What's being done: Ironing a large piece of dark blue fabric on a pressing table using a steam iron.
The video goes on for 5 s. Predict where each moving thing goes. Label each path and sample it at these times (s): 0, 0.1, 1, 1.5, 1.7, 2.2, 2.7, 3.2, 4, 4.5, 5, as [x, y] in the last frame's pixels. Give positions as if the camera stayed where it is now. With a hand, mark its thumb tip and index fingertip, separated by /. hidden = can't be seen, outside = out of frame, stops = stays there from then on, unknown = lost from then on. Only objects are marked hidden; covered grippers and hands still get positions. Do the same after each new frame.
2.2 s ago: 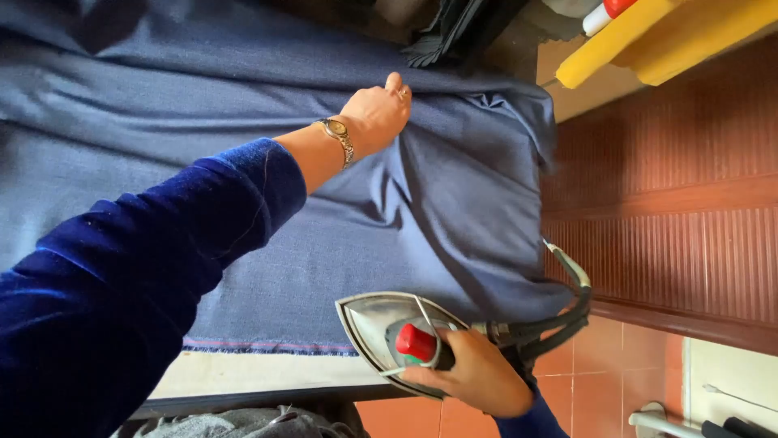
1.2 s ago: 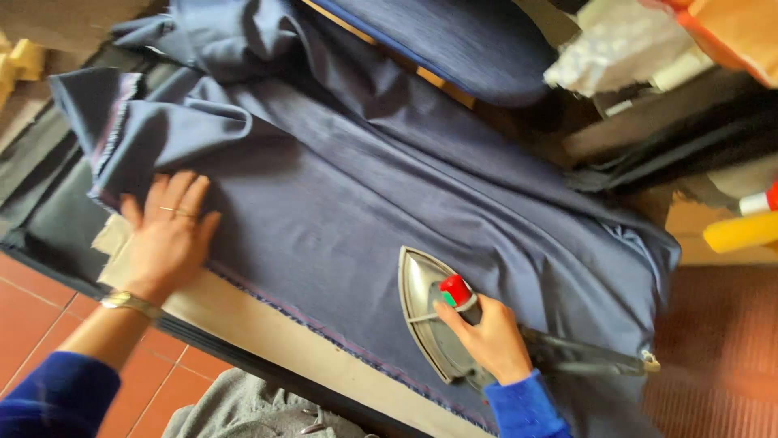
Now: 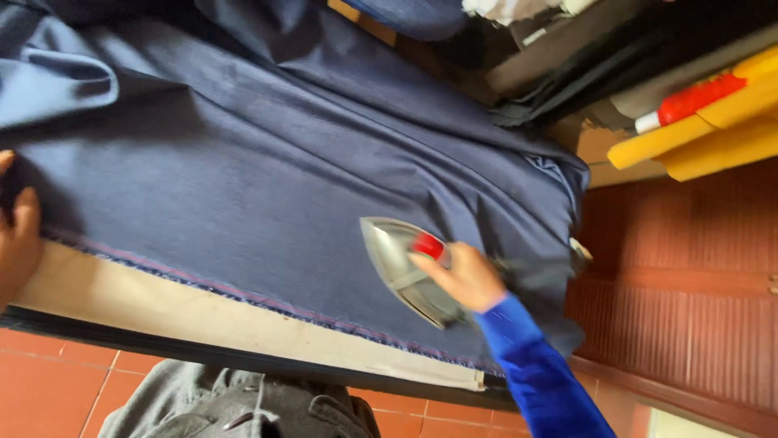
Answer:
steam iron with red knob: [411, 268] [440, 283] [282, 230] [168, 205] [252, 227] [446, 294] [410, 291] [285, 245] [267, 269] [458, 333] [401, 318]
large dark blue fabric: hidden hidden [240, 150] [244, 140] [255, 157] [273, 182] [258, 161] [242, 147] [267, 163] [282, 171] [266, 171]
right hand: [411, 259]/[441, 276] [445, 275]/[474, 292] [275, 209]/[312, 231] [138, 182]/[204, 196] [237, 208]/[294, 219] [450, 277]/[478, 310] [415, 300]/[444, 301] [287, 254]/[310, 244] [297, 271]/[306, 273] [475, 339]/[485, 346] [422, 327]/[433, 330]

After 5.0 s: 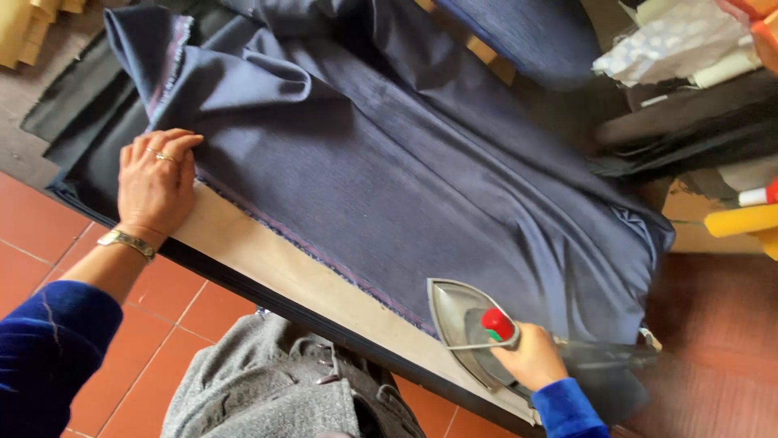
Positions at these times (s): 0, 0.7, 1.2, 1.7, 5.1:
steam iron with red knob: [474, 332] [297, 219] [396, 285] [530, 359] hidden
large dark blue fabric: [389, 176] [398, 166] [390, 174] [384, 181] [358, 158]
right hand: [494, 345]/[504, 351] [313, 220]/[323, 208] [420, 301]/[424, 291] [547, 365]/[553, 368] [583, 127]/[587, 120]

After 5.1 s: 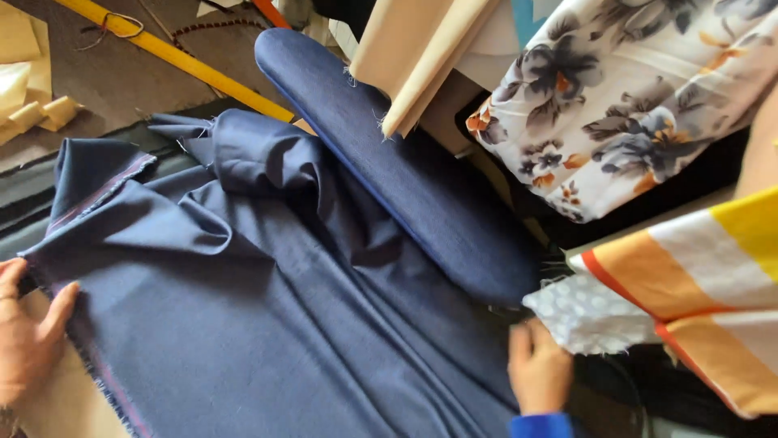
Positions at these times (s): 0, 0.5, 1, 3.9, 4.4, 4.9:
large dark blue fabric: [267, 304] [264, 334] [139, 397] outside [199, 306] [216, 363]
left hand: [71, 284]/[32, 259] [30, 265]/[46, 285] outside unknown
right hand: [505, 341]/[510, 334] [496, 396]/[494, 402] outside outside outside outside

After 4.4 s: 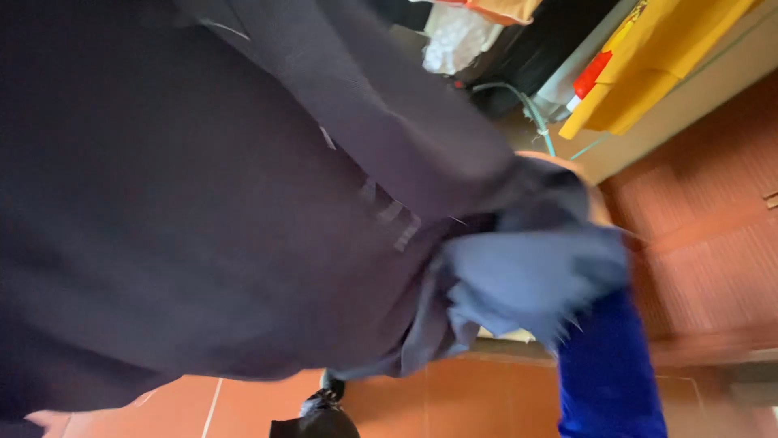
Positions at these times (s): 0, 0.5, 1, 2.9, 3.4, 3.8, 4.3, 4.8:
large dark blue fabric: [267, 207] [303, 229] [323, 236] [315, 241] [304, 227] [304, 236] [321, 201] [306, 211]
right hand: [495, 192]/[499, 193] [500, 211]/[498, 217] [423, 250]/[426, 243] [673, 195]/[678, 187] [489, 196]/[499, 206] [487, 186]/[498, 194] [511, 170]/[516, 171] [511, 301]/[516, 305]

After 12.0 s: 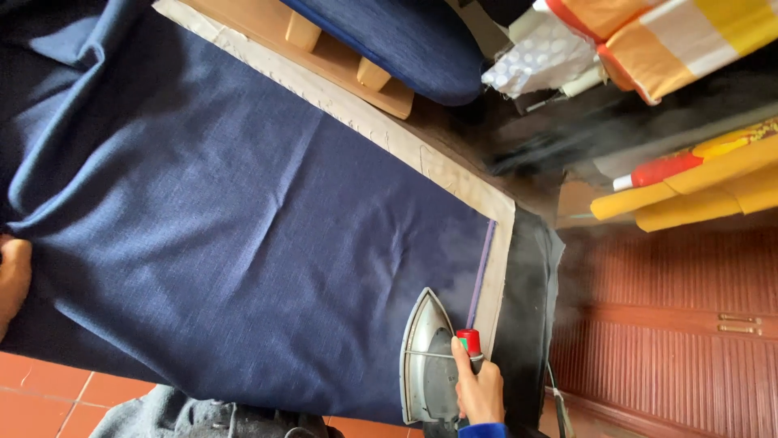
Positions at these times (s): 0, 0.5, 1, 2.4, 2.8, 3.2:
steam iron with red knob: [435, 363] [451, 234] [442, 259] [414, 211] [403, 302] [377, 308]
large dark blue fabric: hidden [225, 216] [223, 225] [206, 225] [200, 228] [201, 230]
right hand: [455, 340]/[462, 383] [467, 197]/[474, 219] [456, 222]/[467, 264] [417, 171]/[444, 197] [412, 281]/[433, 308] [385, 298]/[410, 318]

